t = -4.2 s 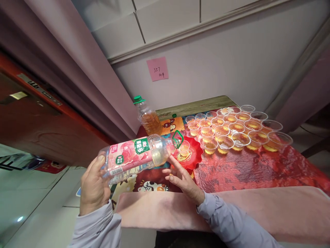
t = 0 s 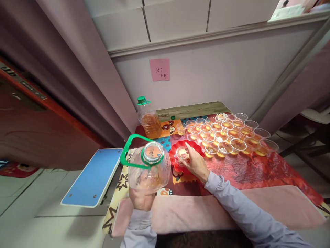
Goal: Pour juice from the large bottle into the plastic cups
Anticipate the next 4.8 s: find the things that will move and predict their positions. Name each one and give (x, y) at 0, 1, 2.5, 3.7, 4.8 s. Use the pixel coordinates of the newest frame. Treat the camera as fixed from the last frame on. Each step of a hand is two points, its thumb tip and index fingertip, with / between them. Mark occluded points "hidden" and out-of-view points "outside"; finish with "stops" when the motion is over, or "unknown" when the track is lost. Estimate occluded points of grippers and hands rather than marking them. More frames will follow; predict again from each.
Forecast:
right hand: (182, 159)/(184, 143) (176, 190)/(172, 163) stops

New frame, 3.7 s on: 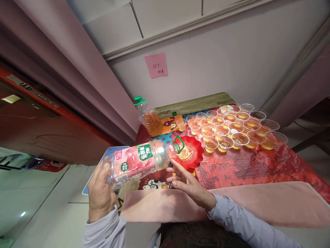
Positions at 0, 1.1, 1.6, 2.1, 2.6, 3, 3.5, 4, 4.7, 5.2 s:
large clear bottle with pink label and green handle: (140, 161) (139, 161) (138, 161) (139, 161) (142, 159) (149, 160) (145, 151) (146, 151) (148, 151) (145, 147)
clear plastic cup of juice: (181, 123) (181, 123) (181, 123) (181, 123) (181, 123) (181, 123) (181, 123) (180, 126) (182, 121) (244, 153)
left hand: (110, 162)/(109, 157) (109, 161)/(105, 156) (109, 161)/(105, 156) (109, 161)/(106, 156) (112, 163)/(118, 159) (129, 171)/(142, 164) (137, 167)/(139, 159) unknown
right hand: (171, 183)/(170, 160) (171, 185)/(169, 161) (171, 185)/(169, 161) (171, 184)/(169, 161) (172, 185)/(169, 163) (157, 182)/(164, 150) (144, 168)/(151, 141) (172, 136)/(171, 121) (178, 126)/(179, 117) (239, 154)/(241, 147)

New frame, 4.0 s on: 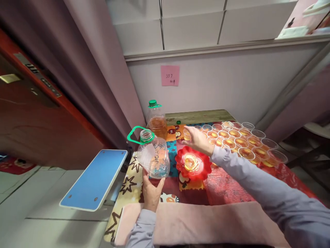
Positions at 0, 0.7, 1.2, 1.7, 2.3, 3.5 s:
clear plastic cup of juice: (187, 134) (191, 129) (253, 167) (249, 166) stops
clear plastic cup of juice: (190, 163) (190, 163) (190, 163) (190, 163) (190, 159) (232, 170)
right hand: (182, 143)/(182, 128) (190, 134)/(190, 125) (250, 168)/(251, 161) (244, 167)/(255, 153) (188, 167)/(191, 151) (230, 172)/(234, 163)

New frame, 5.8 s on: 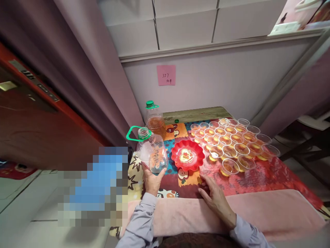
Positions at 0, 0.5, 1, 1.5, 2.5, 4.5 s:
left hand: (163, 168)/(142, 160) (158, 183)/(158, 184) (189, 152)/(188, 135) (188, 147)/(182, 124) (180, 146)/(181, 124) (164, 154)/(131, 154)
right hand: (201, 188)/(199, 177) (200, 189)/(196, 181) (200, 149)/(202, 126) (210, 140)/(219, 119) (208, 139)/(209, 119) (199, 194)/(197, 197)

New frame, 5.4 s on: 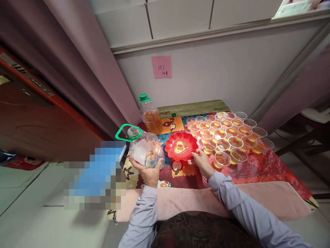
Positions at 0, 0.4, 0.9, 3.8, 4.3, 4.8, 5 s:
large clear bottle with pink label and green handle: (145, 149) (145, 149) (145, 147) (141, 142) (180, 130) (181, 135) (181, 137)
red scalloped plastic plate: (181, 147) (202, 129) (221, 125) (183, 148) (185, 147) (182, 150) (182, 150)
left hand: (161, 157)/(131, 154) (163, 162)/(134, 157) (164, 161)/(135, 154) (162, 157)/(143, 153) (190, 149)/(169, 138) unknown
right hand: (189, 152)/(195, 153) (213, 139)/(218, 141) (230, 137)/(235, 139) (190, 155)/(195, 157) (192, 155)/(195, 155) (194, 156)/(196, 149) (188, 154)/(190, 143)

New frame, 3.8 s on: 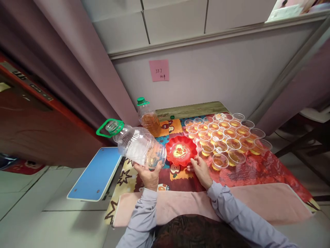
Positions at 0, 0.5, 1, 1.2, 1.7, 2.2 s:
large clear bottle with pink label and green handle: (139, 145) (178, 132) (179, 137) stops
left hand: (160, 160)/(141, 156) (188, 151)/(167, 141) unknown
right hand: (188, 157)/(193, 160) (190, 158)/(194, 157) (192, 158)/(195, 152) (186, 156)/(188, 145) (188, 157)/(191, 147) (210, 164)/(216, 153)

